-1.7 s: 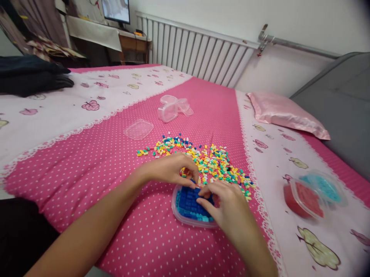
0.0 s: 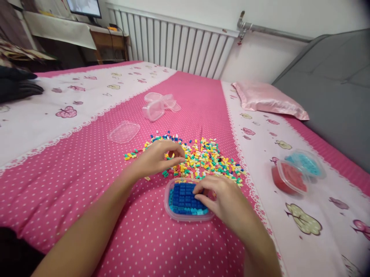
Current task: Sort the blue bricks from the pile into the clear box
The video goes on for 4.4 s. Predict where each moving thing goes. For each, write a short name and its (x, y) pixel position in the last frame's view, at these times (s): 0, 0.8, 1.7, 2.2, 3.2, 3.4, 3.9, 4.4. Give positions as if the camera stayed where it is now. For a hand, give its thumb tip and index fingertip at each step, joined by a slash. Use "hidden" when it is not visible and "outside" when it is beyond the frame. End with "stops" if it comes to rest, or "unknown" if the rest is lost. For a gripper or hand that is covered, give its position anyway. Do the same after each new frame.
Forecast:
left hand: (185, 160)/(183, 160) (184, 161)/(184, 163) (168, 144)/(173, 138) (173, 139)/(176, 141) (174, 144)/(176, 144) (173, 143)/(175, 144) (170, 137)/(174, 135) (168, 138)/(170, 136)
right hand: (196, 196)/(195, 198) (197, 195)/(196, 199) (200, 175)/(199, 178) (209, 162)/(207, 167) (204, 166)/(201, 171) stops

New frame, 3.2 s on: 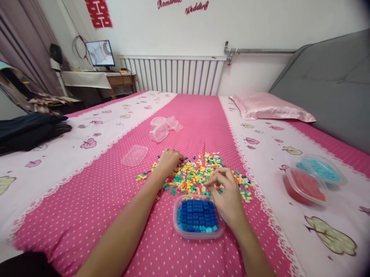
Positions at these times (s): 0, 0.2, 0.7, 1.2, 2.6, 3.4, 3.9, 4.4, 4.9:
small dark blue brick: hidden hidden hidden hidden hidden (204, 180) (211, 210) (209, 212) (209, 212)
left hand: (181, 161)/(183, 161) (180, 161)/(182, 161) (176, 155)/(180, 154) (174, 156)/(177, 155) (181, 158)/(182, 157) (206, 185)/(204, 181) (201, 179)/(200, 176) stops
right hand: (208, 182)/(206, 187) (208, 182)/(205, 186) (208, 181)/(207, 185) (208, 181)/(206, 185) (209, 181)/(207, 186) (206, 182)/(205, 182) (215, 210)/(211, 213) (216, 212)/(213, 218) (213, 210)/(211, 216)

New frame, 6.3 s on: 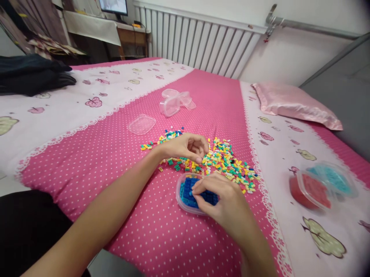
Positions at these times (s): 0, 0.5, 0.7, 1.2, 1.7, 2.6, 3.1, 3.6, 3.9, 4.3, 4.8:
small dark blue brick: hidden hidden hidden hidden hidden (198, 186) (200, 189) (197, 194) (198, 193) stops
left hand: (201, 171)/(206, 154) (204, 168)/(207, 155) (204, 169)/(207, 156) (203, 169)/(207, 155) (205, 177)/(210, 161) (207, 169)/(214, 154) (210, 165)/(215, 155) (209, 166)/(214, 156) (210, 167)/(214, 157) (209, 167)/(214, 157) (211, 164)/(214, 157)
right hand: (199, 193)/(195, 198) (197, 193)/(196, 197) (197, 193)/(196, 196) (197, 192)/(196, 196) (208, 176)/(206, 175) (204, 187)/(197, 186) (204, 192)/(200, 186) (201, 195)/(196, 195) (202, 193)/(197, 195) (203, 193)/(198, 195) (202, 193)/(201, 197)

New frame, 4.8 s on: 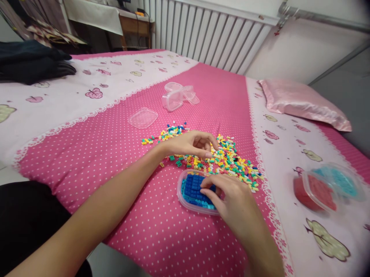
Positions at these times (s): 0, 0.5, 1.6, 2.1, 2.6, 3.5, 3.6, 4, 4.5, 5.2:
small dark blue brick: hidden hidden hidden hidden hidden (232, 142) (224, 159) (204, 189) (208, 191) (209, 194)
left hand: (215, 161)/(218, 154) (202, 146)/(202, 148) (201, 143)/(201, 140) (203, 142)/(203, 140) (209, 142)/(208, 143) (203, 176)/(215, 174) (197, 178)/(214, 175) (192, 179)/(214, 177) stops
right hand: (204, 190)/(203, 194) (240, 156)/(236, 151) (236, 151)/(231, 145) (234, 150)/(231, 144) (236, 147)/(235, 150) (235, 143)/(234, 142) (224, 157)/(224, 160) (206, 188)/(209, 195) (213, 191)/(210, 196) (213, 190)/(212, 196)

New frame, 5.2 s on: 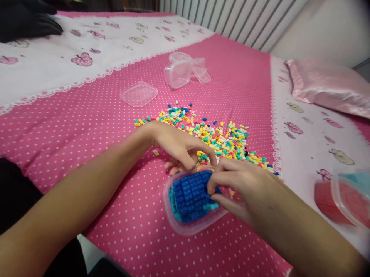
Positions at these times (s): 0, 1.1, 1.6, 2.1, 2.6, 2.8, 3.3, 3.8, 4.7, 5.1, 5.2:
left hand: (190, 175)/(219, 173) (190, 175)/(220, 173) (192, 176)/(217, 176) (190, 177)/(218, 176) (191, 177)/(217, 175) (189, 176)/(218, 173) (190, 176)/(219, 172) (212, 142)/(212, 142) (202, 128)/(200, 125) stops
right hand: (215, 190)/(214, 198) (214, 189)/(211, 197) (208, 188)/(208, 193) (207, 185)/(207, 192) (209, 191)/(209, 194) (222, 189)/(221, 196) (220, 196)/(222, 196) (256, 146)/(253, 139) (252, 146)/(244, 145) (235, 145)/(234, 142) (236, 144)/(236, 144)

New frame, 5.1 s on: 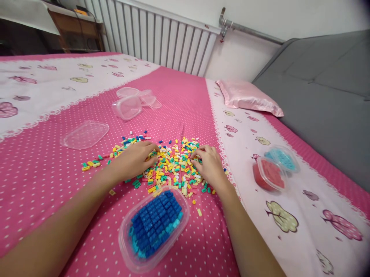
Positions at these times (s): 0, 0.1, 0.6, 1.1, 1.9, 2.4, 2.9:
right hand: (192, 160)/(191, 158) (193, 159)/(192, 159) (197, 160)/(194, 159) (193, 160)/(189, 159) (196, 161)/(191, 157) (196, 161)/(193, 164) (194, 167)/(196, 169)

